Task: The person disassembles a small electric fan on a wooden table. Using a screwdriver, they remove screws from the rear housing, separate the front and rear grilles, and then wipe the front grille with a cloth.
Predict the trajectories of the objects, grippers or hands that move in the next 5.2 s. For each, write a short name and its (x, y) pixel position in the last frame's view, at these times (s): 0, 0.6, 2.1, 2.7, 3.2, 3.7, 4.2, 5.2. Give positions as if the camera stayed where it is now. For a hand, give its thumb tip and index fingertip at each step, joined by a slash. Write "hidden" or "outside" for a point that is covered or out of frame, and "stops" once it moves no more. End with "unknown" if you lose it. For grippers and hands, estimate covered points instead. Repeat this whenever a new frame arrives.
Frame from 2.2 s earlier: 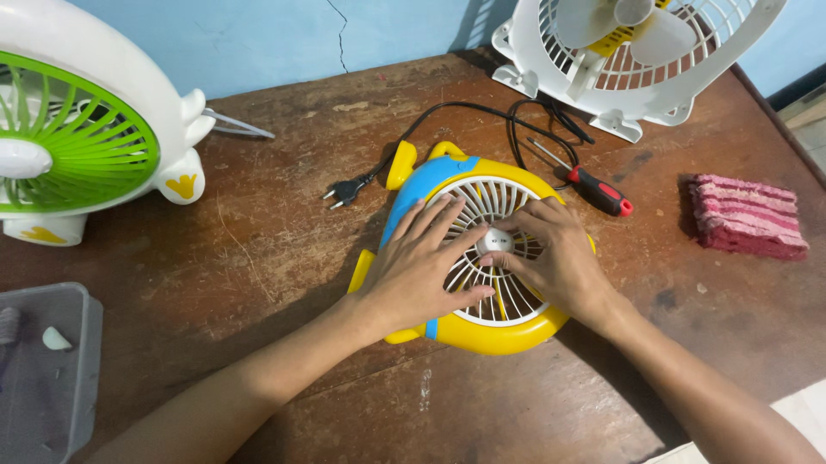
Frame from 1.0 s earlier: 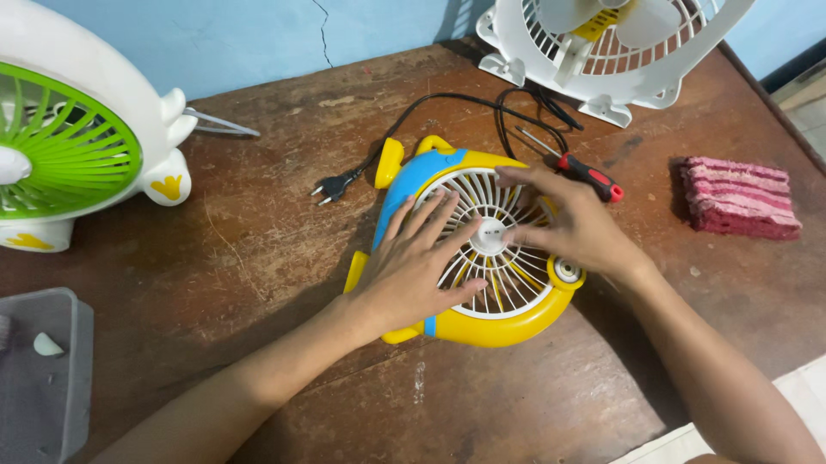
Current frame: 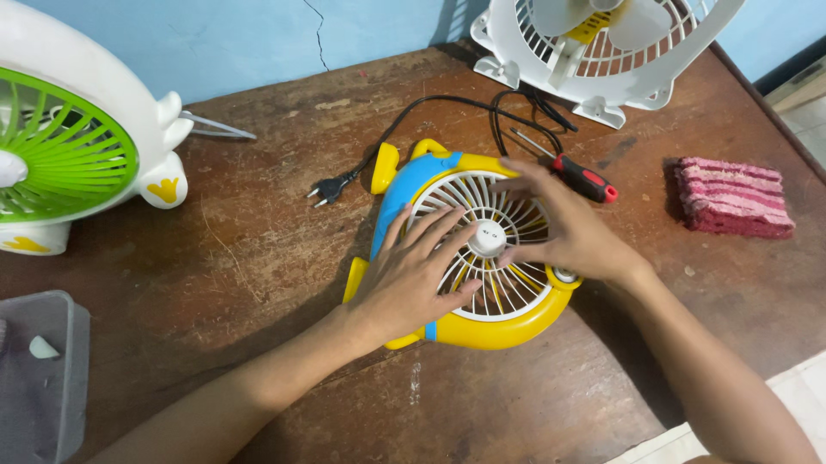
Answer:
yellow and blue fan housing: (472, 251) (472, 251) (474, 272) (461, 262) stops
round white fan grille: (483, 245) (483, 245) (487, 266) (472, 251) (475, 254) (476, 258) (463, 234) (502, 194)
small white round cap: (488, 237) (488, 237) (561, 157) (562, 185) stops
red and black screwdriver: (573, 173) (573, 173) (578, 147) (571, 140) stops
left hand: (479, 288)/(474, 222) (477, 289)/(465, 213) (485, 331)/(476, 263) (483, 303)/(457, 240) (486, 307)/(452, 218) (447, 350)/(453, 225) (437, 339)/(438, 205) (482, 310)/(477, 227)
right hand: (507, 252)/(511, 155) (512, 234)/(515, 149) (558, 179)/(568, 139) (559, 212)/(565, 174) (520, 265)/(514, 215) (527, 320)/(503, 201) (526, 327)/(510, 189) (565, 199)/(564, 144)

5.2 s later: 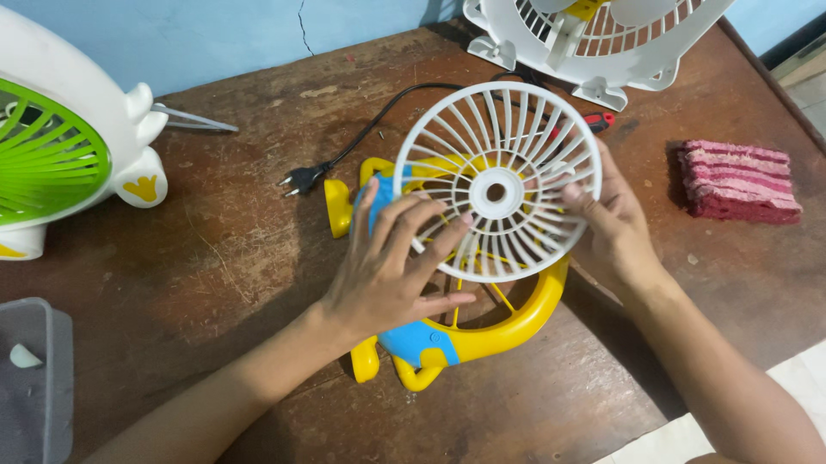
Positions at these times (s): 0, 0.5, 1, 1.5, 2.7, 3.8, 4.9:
yellow and blue fan housing: (452, 260) (452, 260) (448, 261) (414, 229) (367, 168) (274, 41) (268, 193)
round white fan grille: (497, 186) (565, 136) (586, 125) (611, 114) (637, 104) (588, 151) (500, 264)
left hand: (476, 307)/(469, 223) (445, 239)/(423, 176) (396, 205)/(390, 162) (350, 182)/(337, 122) (270, 141)/(233, 130) (203, 91)/(211, 97) (196, 263)/(199, 267)
right hand: (562, 191)/(562, 132) (633, 137)/(634, 112) (654, 128)/(663, 104) (685, 118)/(688, 108) (707, 116)/(707, 103) (662, 116)/(650, 117) (486, 192)/(486, 163)

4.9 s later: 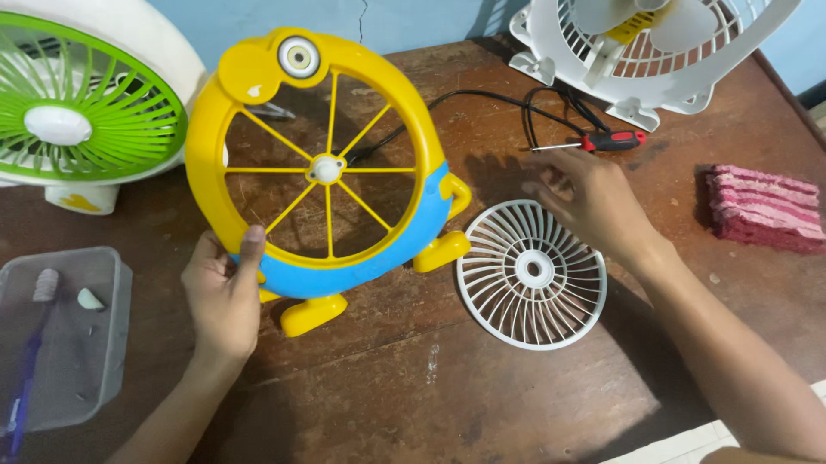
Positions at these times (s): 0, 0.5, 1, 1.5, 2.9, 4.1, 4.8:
yellow and blue fan housing: (325, 174) (305, 182) (302, 183) (291, 184) (263, 190) (254, 199) (268, 194)
small metal screw: hidden hidden (417, 110) (314, 134) outside hidden hidden
left hand: (256, 233)/(256, 238) (244, 247)/(244, 257) (240, 247)/(237, 256) (233, 246)/(231, 256) (222, 271)/(211, 254) (221, 270)/(216, 251) (215, 268)/(208, 257)
right hand: (526, 189)/(529, 162) (419, 140)/(414, 117) (418, 113)/(419, 101) (330, 130)/(314, 113) outside outside (65, 326)/(44, 311)

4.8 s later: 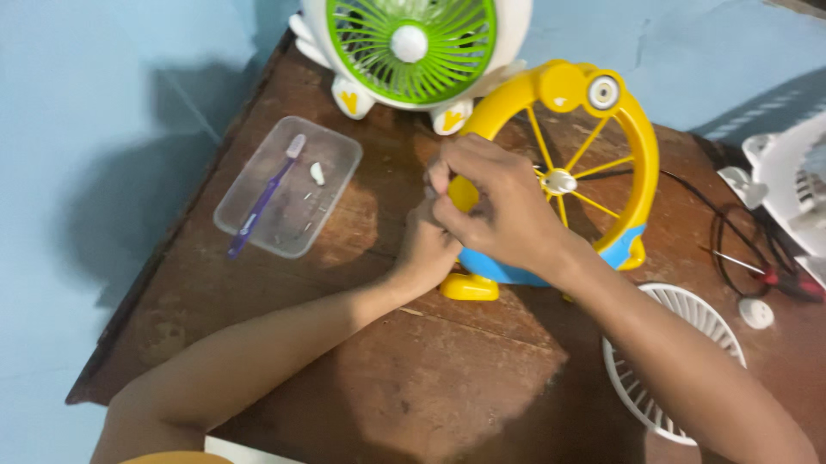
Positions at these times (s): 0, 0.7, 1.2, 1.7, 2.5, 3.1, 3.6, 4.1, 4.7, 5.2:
yellow and blue fan housing: (555, 184) (630, 184) (710, 178) (703, 179) (700, 182) (700, 181) (700, 181) (700, 181) (699, 180) (691, 182)
left hand: (471, 216)/(468, 205) (550, 199)/(530, 195) (624, 189)/(605, 184) (618, 195)/(604, 184) (619, 197)/(602, 189) (619, 197)/(603, 186) (620, 197)/(605, 187) (620, 197)/(604, 186) (620, 196)/(604, 185) (610, 194)/(595, 180)
right hand: (440, 201)/(447, 184) (747, 275)/(765, 268) outside (817, 333)/outside (777, 342)/(784, 333) (810, 337)/(825, 318) (817, 328)/outside (799, 326)/(806, 312) (802, 328)/(809, 305) outside

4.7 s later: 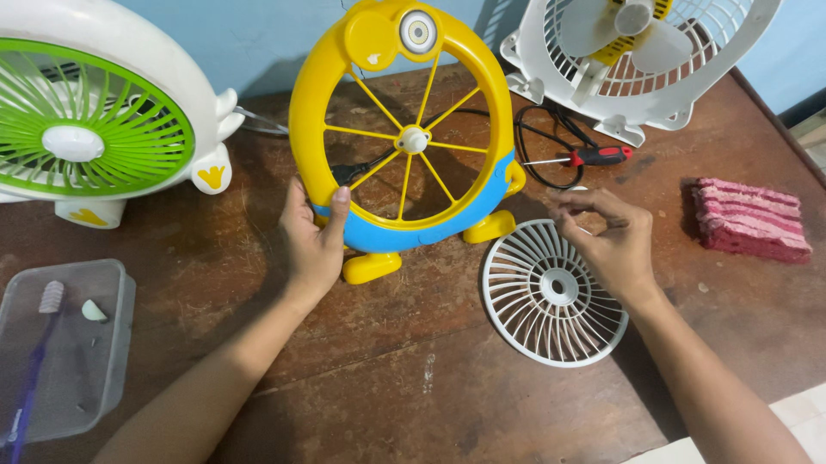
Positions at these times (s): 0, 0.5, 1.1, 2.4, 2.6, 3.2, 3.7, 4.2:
yellow and blue fan housing: (407, 139) (407, 142) (405, 143) (358, 221) (361, 233) (360, 246) (364, 268) (350, 263)
round white fan grille: (556, 291) (556, 291) (556, 291) (556, 291) (563, 291) (569, 260) (567, 256) (573, 254)
black power cord with plug: (347, 173) (347, 173) (347, 173) (347, 173) (347, 173) (347, 173) (360, 163) (373, 153)
left hand: (345, 193)/(336, 184) (340, 193)/(328, 183) (338, 187)/(326, 185) (265, 247)/(265, 256) (276, 257)/(276, 264) (288, 271)/(283, 269) (296, 306)/(256, 243) (290, 291)/(241, 235)
right hand: (561, 217)/(555, 196) (602, 199)/(603, 190) (622, 182)/(630, 185) (558, 294)/(548, 204) (557, 294)/(547, 209) (561, 259)/(570, 193) (542, 227)/(546, 175) (369, 156)/(366, 143)

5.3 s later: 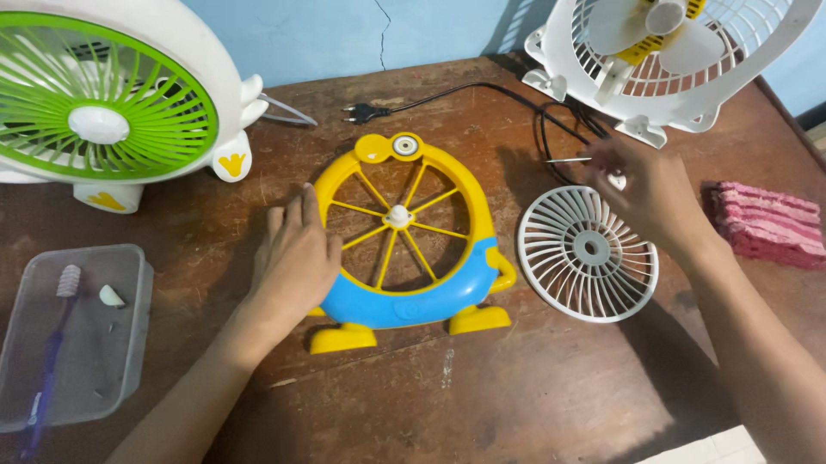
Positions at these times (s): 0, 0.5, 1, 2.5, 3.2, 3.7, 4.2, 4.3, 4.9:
round white fan grille: (589, 251) (589, 251) (589, 251) (589, 251) (600, 250) (544, 165) (442, 124) stops
small white round cap: (616, 180) (613, 178) (515, 176) (513, 169) (513, 169) hidden hidden hidden hidden
pink striped cloth: (769, 223) (769, 223) (769, 223) (773, 215) (771, 219) (746, 155) (500, 58) (491, 52) (462, 115)
left hand: (333, 236)/(303, 186) (426, 262)/(407, 204) (453, 287)/(430, 230) (605, 245)/(556, 217) (615, 259)/(577, 178) (557, 153)/(534, 111) (425, 80)/(422, 57) (414, 79)/(413, 57) (379, 79)/(386, 62)
right hand: (583, 173)/(589, 156) (611, 192)/(630, 163) (509, 189)/(511, 154) (719, 208)/(749, 193) (720, 212)/(745, 201) (789, 168)/(795, 152) (448, 149)/(489, 61) (447, 142)/(477, 40) (446, 190)/(423, 129)

